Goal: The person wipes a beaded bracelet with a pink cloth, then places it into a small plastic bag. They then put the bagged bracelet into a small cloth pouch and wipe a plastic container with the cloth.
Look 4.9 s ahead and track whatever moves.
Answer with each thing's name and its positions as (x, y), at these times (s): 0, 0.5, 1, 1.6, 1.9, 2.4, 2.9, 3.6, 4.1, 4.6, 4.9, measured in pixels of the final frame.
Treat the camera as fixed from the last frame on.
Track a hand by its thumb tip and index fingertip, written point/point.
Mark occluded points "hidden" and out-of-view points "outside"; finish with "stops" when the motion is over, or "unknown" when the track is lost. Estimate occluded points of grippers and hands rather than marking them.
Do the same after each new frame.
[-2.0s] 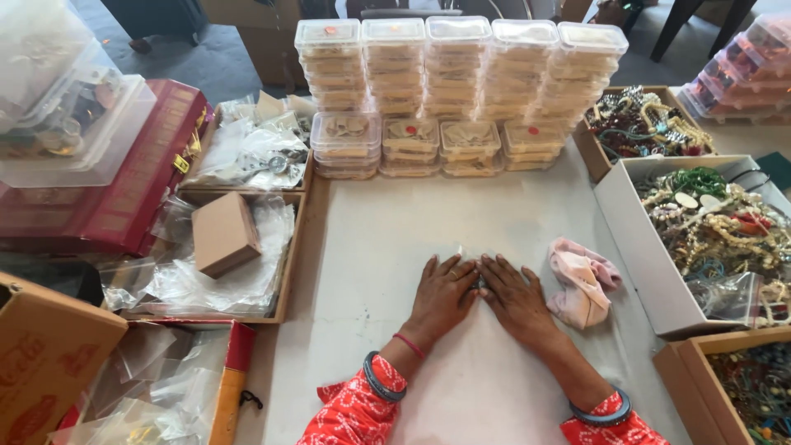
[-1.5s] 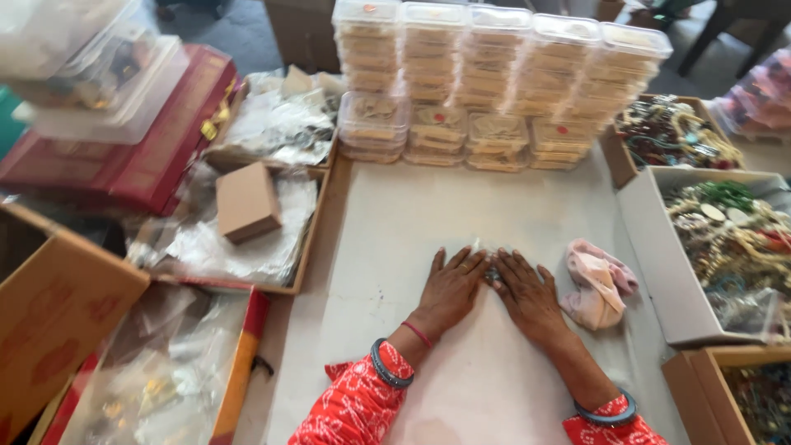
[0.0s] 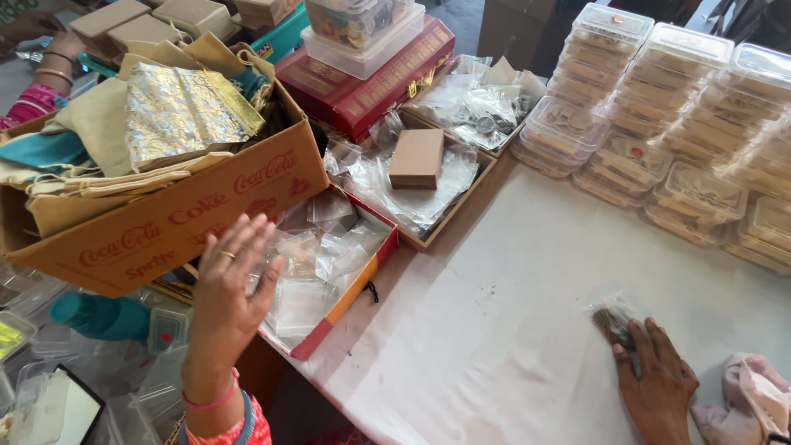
small cream drawstring pouch: hidden hidden hidden hidden hidden hidden hidden hidden (278, 51) (352, 162) (352, 162)
tan cloth pouch: hidden hidden hidden outside (399, 123) hidden hidden hidden hidden hidden hidden
shiny gold patterned pouch: (188, 114) (188, 114) (188, 114) (188, 114) (188, 114) (188, 114) (188, 114) (188, 114) (188, 114) (188, 114) (167, 121)
left hand: (283, 260)/(273, 224) (193, 127)/(179, 99) (290, 79)/(259, 78) outside (367, 79)/(372, 83) (488, 148)/(494, 149) (287, 126)/(296, 117) (260, 114)/(261, 95) (285, 62)/(278, 71) (304, 100)/(298, 65) (113, 116)/(89, 117)
right hand: (620, 350)/(635, 323) (620, 351)/(636, 327) (618, 355)/(636, 328) (618, 352)/(635, 327) (609, 346)/(625, 324) (611, 344)/(630, 322) (616, 345)/(632, 325) (618, 359)/(630, 335) (619, 360)/(637, 340) (622, 352)/(640, 338) (616, 348)/(631, 332)

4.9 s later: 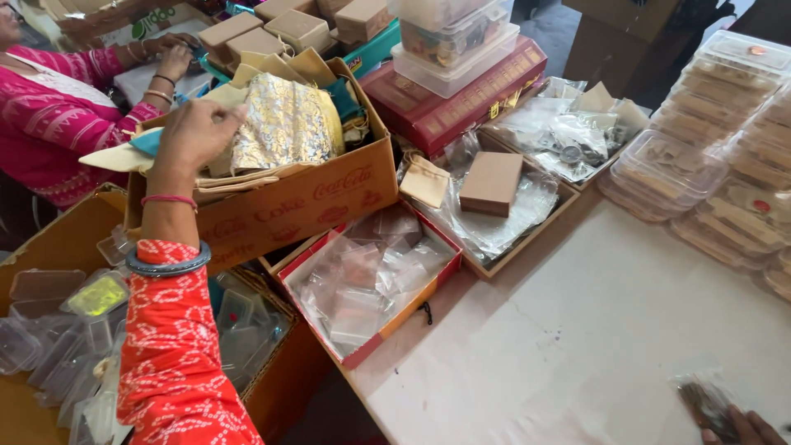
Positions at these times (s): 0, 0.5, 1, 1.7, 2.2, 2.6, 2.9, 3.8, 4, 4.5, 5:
bracelet in small clear plastic bag: (702, 400) (702, 400) (702, 400) (702, 400) (702, 400) (702, 400) (722, 395) (735, 403) (728, 404) (717, 388) (743, 389)
tan drawstring cloth pouch: hidden hidden (272, 102) (564, 217) (655, 350) (648, 350) (638, 353) (640, 339) (636, 341) (648, 334) (653, 331)
shiny gold patterned pouch: (284, 122) (353, 122) (375, 107) (375, 107) (375, 107) hidden hidden hidden hidden hidden hidden
left hand: (238, 112)/(219, 112) (290, 77)/(284, 85) (296, 140)/(285, 97) (544, 212)/(553, 192) (626, 371)/(642, 354) (608, 378)/(611, 365) (596, 365)/(591, 361) (630, 350)/(621, 345) (629, 373)/(621, 362) (641, 342)/(630, 339) (664, 372)/(651, 363)
right hand: (702, 421)/(724, 407) (723, 427)/(752, 414) (718, 436)/(746, 418) (699, 419)/(725, 398) (706, 421)/(736, 400) (707, 423)/(736, 401) (751, 423)/(751, 408) (747, 418)/(771, 421) (743, 428)/(750, 412) (713, 422)/(743, 399) (747, 425)/(763, 401)

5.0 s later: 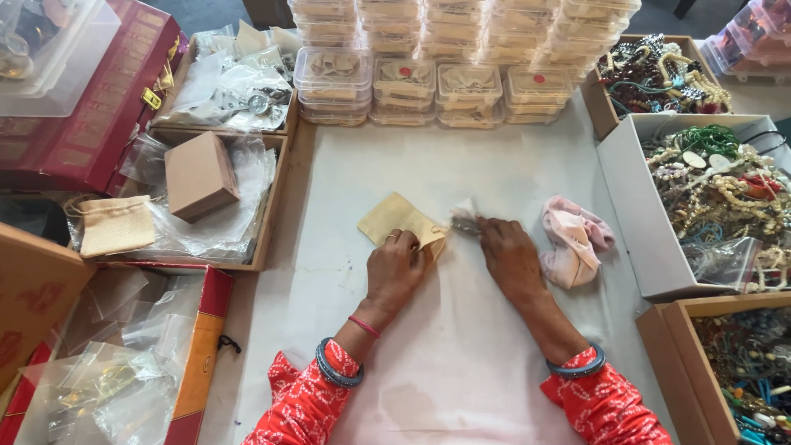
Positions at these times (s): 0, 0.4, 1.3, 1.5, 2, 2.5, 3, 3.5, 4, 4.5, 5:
bracelet in small clear plastic bag: (466, 219) (442, 251) (457, 252) (462, 251) (449, 249) (445, 252) (451, 258) (455, 259) (457, 260) hidden hidden
tan drawstring cloth pouch: (399, 225) (398, 225) (410, 230) (412, 232) (406, 232) (407, 233) (404, 246) (407, 248) (406, 250) (406, 255) (424, 264)
left hand: (424, 248)/(414, 248) (425, 249)/(414, 250) (441, 253)/(431, 257) (443, 255)/(433, 260) (428, 249)/(420, 248) (422, 245)/(416, 248) (436, 252)/(432, 252) (439, 256)/(435, 254) (446, 267)/(441, 264) (450, 273)/(445, 272) (420, 246)/(409, 216)
right hand: (482, 239)/(479, 217) (470, 265)/(459, 247) (470, 258)/(468, 245) (472, 255)/(478, 245) (459, 256)/(467, 251) (459, 266)/(462, 262) (446, 267)/(447, 243) (462, 256)/(465, 262) (457, 265)/(457, 258) (451, 282)/(433, 269) (449, 272)/(442, 264)

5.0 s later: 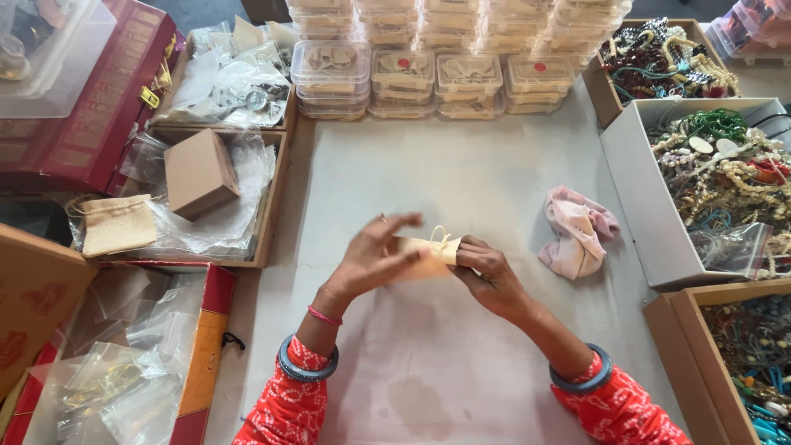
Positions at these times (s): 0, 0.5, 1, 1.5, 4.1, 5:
tan drawstring cloth pouch: (424, 257) (438, 249) (440, 260) (415, 246) (462, 236) (479, 186)
left hand: (420, 240)/(409, 209) (435, 242)/(433, 234) (425, 226)/(434, 222) (373, 199)/(388, 205) unknown
right hand: (449, 265)/(442, 257) (467, 254)/(468, 222) (472, 248)/(472, 232) (482, 240)/(483, 244) (468, 215)/(485, 198) (556, 242)/(576, 201)

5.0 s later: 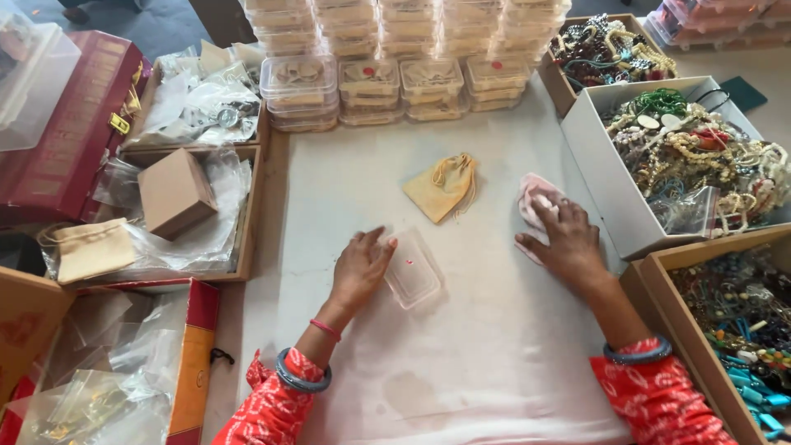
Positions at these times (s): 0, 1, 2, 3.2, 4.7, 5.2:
pink cloth: (539, 210) (399, 248) (403, 232) (460, 236) (464, 224) (447, 246)
small clear plastic container: (410, 268) (395, 258) (402, 256) (407, 238) (410, 230) (403, 230)
left hand: (395, 243)/(385, 233) (415, 290)/(374, 208) (419, 291)/(382, 207) (411, 259)/(380, 229) (403, 254)/(394, 237) (390, 242)/(397, 237)
right hand: (522, 237)/(535, 197) (420, 291)/(402, 269) (407, 238)/(399, 218) (460, 238)/(473, 221) (467, 241)/(461, 212) (458, 247)/(454, 230)

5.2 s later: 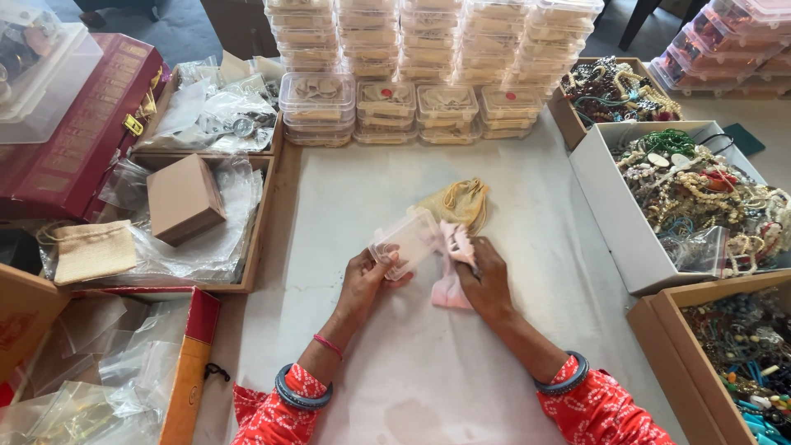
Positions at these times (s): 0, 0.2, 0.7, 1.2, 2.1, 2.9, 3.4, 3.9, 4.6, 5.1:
pink cloth: (454, 262) (440, 249) (452, 254) (445, 260) (454, 261) (445, 262) (420, 302) (477, 248) (414, 253) (527, 267)
small clear plastic container: (407, 244) (410, 255) (408, 255) (394, 245) (416, 261) (405, 243) (399, 233) (410, 262) (395, 271) (404, 253)
left hand: (395, 255)/(400, 251) (406, 261)/(408, 250) (384, 242)/(407, 238) (359, 235)/(394, 238) (387, 246)/(404, 254) (407, 258)/(412, 262) (398, 250)/(397, 257) (415, 304)/(400, 246) (396, 303)/(382, 221) (396, 279)/(358, 206)
right hand: (461, 263)/(458, 246) (445, 267)/(449, 240) (454, 269)/(447, 238) (439, 280)/(434, 258) (453, 262)/(453, 230) (426, 284)/(443, 248) (417, 314)/(413, 294) (477, 242)/(486, 235) (409, 295)/(405, 276) (494, 255)/(510, 234)

